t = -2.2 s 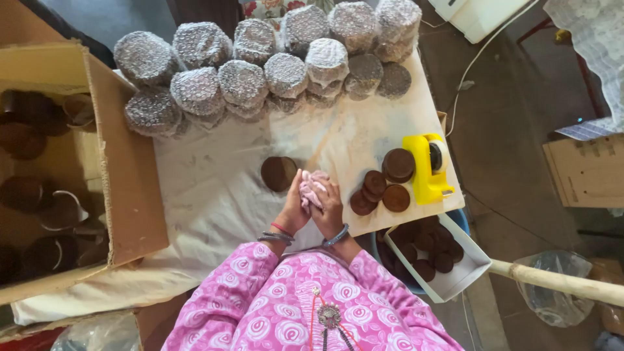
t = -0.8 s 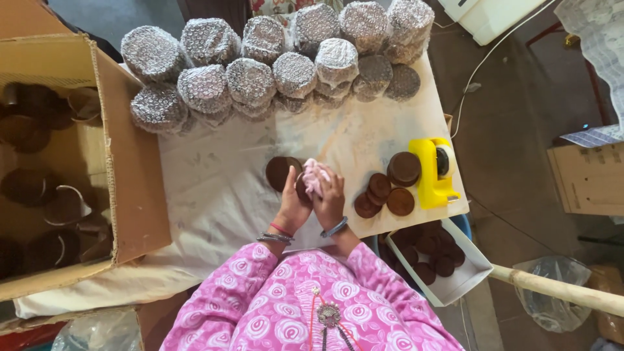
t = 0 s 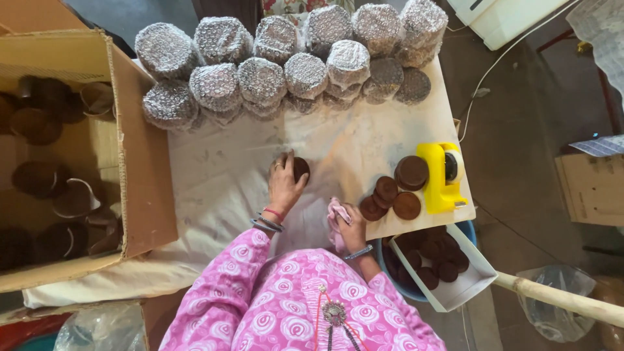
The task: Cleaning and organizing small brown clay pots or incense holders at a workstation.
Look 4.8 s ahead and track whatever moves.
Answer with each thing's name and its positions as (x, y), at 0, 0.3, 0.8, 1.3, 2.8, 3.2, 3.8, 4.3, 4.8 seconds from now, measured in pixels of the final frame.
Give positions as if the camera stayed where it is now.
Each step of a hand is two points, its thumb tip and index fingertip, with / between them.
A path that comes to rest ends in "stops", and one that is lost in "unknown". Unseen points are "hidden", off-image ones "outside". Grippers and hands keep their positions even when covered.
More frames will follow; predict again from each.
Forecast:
pink cloth: (337, 218) (360, 227) (394, 241) (367, 198) (332, 176) (336, 186) (317, 190) (323, 190) (310, 192)
small brown clay dish: (386, 188) (386, 188) (385, 180) (346, 182) (321, 181) (321, 181) (311, 177) (314, 180) (307, 176)
left hand: (306, 175)/(290, 150) (336, 180)/(329, 157) (389, 192)/(386, 164) (343, 176)/(342, 172) (310, 159)/(329, 154) (310, 166)/(321, 168) (299, 158)/(320, 152) (306, 160)/(319, 162) (297, 157)/(314, 150)
right hand: (338, 213)/(338, 204) (361, 219)/(363, 208) (398, 233)/(401, 227) (383, 194)/(383, 184) (329, 185)/(326, 171) (334, 184)/(335, 171) (316, 201)/(311, 183) (326, 185)/(324, 177) (308, 204)/(304, 185)

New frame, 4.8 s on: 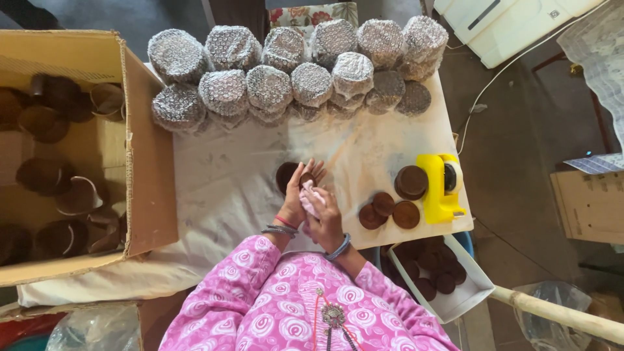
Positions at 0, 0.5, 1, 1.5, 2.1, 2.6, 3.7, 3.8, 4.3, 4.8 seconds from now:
pink cloth: (311, 199) (310, 197) (336, 217) (340, 221) (405, 240) (398, 248) (307, 201) (317, 202) (306, 199) (304, 190)
small brown clay dish: (308, 183) (306, 185) (318, 221) (290, 174) stops
small brown clay dish: (382, 204) (382, 204) (382, 204) (382, 204) (382, 204) (382, 189) (305, 185) (305, 189) (300, 199) (300, 192)
left hand: (299, 164)/(316, 158) (297, 166)/(316, 159) (317, 206)/(324, 207) (289, 192)/(286, 186) (378, 207)/(370, 188) (375, 195)/(373, 182) (295, 170)/(314, 163) (297, 171)/(315, 165) (294, 171)/(314, 164) (289, 169)/(315, 166)
right hand: (308, 210)/(305, 191) (309, 209)/(305, 191) (336, 204)/(339, 195) (341, 211)/(343, 199) (417, 231)/(418, 225) (409, 237)/(409, 232) (309, 210)/(302, 195) (317, 212)/(308, 198) (306, 209)/(299, 194) (305, 200)/(298, 185)

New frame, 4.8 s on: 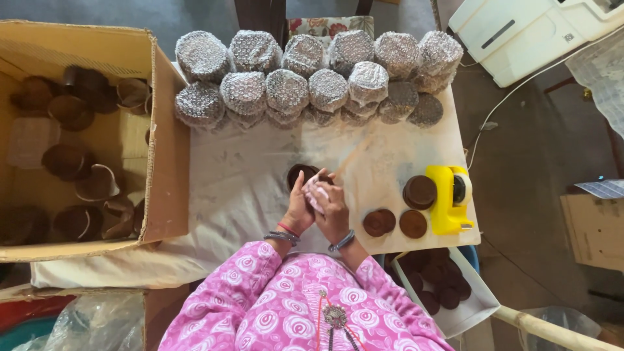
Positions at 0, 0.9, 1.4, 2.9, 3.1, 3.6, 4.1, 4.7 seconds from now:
pink cloth: (316, 192) (332, 198) (320, 200) (333, 195) (342, 228) (382, 240) (423, 258) (367, 205)
small brown clay dish: (312, 194) (319, 191) (310, 187) (320, 207) (309, 198) (304, 182) stops
small brown clay dish: (380, 222) (380, 222) (380, 222) (380, 222) (380, 222) (380, 222) (382, 216) (351, 204)
left hand: (301, 172)/(327, 170) (314, 179)/(322, 175) (301, 170)/(323, 168) (318, 189)/(326, 193) (307, 187)/(311, 189) (321, 204)/(323, 204) (376, 234)/(382, 203) (351, 197)/(361, 194)
right hand: (316, 203)/(310, 187) (335, 189)/(334, 182) (316, 207)/(314, 191) (329, 197)/(330, 182) (344, 218)/(347, 207) (392, 228)/(395, 221) (442, 250)/(446, 243) (374, 201)/(376, 193)

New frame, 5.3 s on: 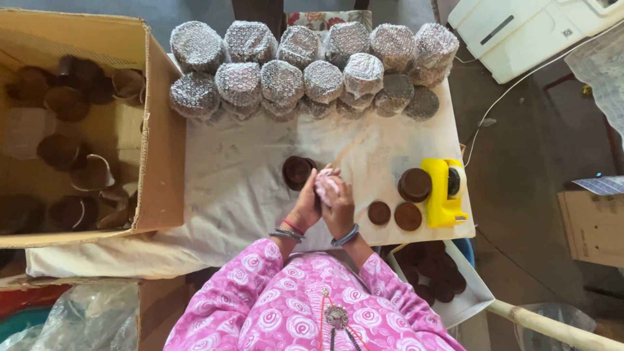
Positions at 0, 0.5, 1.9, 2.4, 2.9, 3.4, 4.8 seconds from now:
pink cloth: (327, 184) (326, 181) (329, 178) (330, 175) (323, 180) (326, 175) (340, 205)
small brown clay dish: (321, 189) (320, 186) (313, 186) (316, 189) (311, 187) (312, 186) (301, 175)
left hand: (314, 169)/(334, 167) (314, 168)/(331, 164) (301, 166)/(327, 164) (309, 169)/(323, 172) (300, 166)/(323, 163) (304, 167)/(323, 163) (293, 179)/(295, 176)
right hand: (325, 195)/(324, 178) (324, 190)/(323, 174) (323, 184)/(324, 170) (324, 183)/(324, 168) (319, 188)/(321, 173) (323, 185)/(322, 167) (344, 199)/(345, 186)

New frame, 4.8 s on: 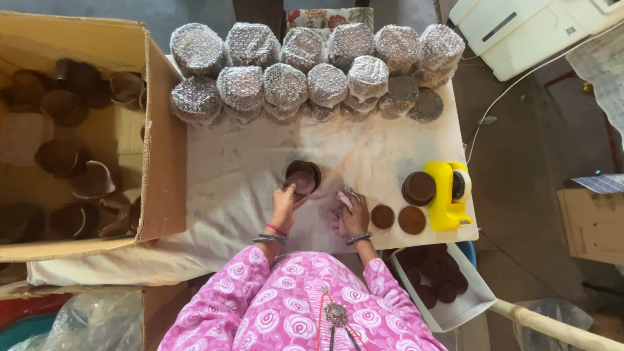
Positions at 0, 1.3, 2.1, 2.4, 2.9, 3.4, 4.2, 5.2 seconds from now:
pink cloth: (340, 210) (405, 237) (332, 190) (340, 187) (341, 186) (349, 201) (312, 196) (310, 199)
small brown clay dish: (382, 216) (374, 212) (327, 196) (328, 192) (326, 192) (319, 189) (307, 196) (305, 198)
left hand: (293, 184)/(295, 180) (374, 218)/(375, 209) (321, 179)/(338, 176) (317, 176)/(335, 174) (315, 175)/(334, 170) (305, 173)/(320, 171) (299, 174)/(321, 172) (297, 176)/(318, 174)
right hand: (344, 203)/(345, 190) (418, 233)/(422, 225) (336, 204)/(333, 186) (341, 199)/(341, 182) (341, 199)/(340, 182) (349, 200)/(352, 193) (313, 212)/(308, 191) (310, 214)/(305, 194)

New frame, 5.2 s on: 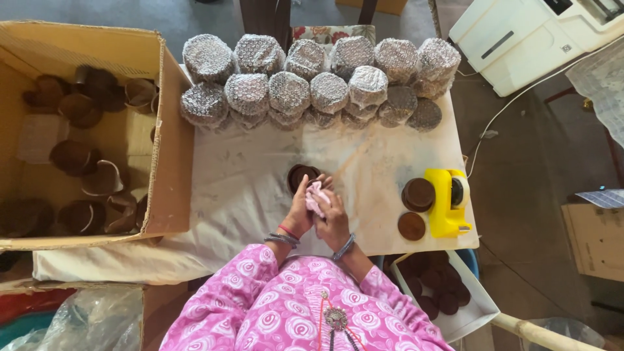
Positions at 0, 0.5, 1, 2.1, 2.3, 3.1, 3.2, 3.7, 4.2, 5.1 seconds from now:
pink cloth: (316, 198) (319, 196) (359, 207) (358, 205) (358, 206) (371, 197) stops
small brown clay dish: (311, 197) (314, 197) (307, 177) (308, 182) stops
left hand: (304, 176)/(324, 175) (307, 181)/(323, 185) (304, 190)/(302, 185) (303, 196)/(296, 165) (301, 205)/(292, 173) (289, 216)/(275, 197) (289, 215)/(276, 194) (286, 217)/(272, 197) (279, 213)/(265, 190) (281, 208)/(267, 189)
right hand: (316, 212)/(312, 192) (320, 211)/(316, 190) (357, 207)/(362, 194) (356, 208)/(360, 195) (357, 208)/(360, 194) (382, 245)/(387, 240) (402, 268)/(403, 267) (419, 306)/(426, 304) (432, 301)/(450, 297) (398, 267)/(408, 273)

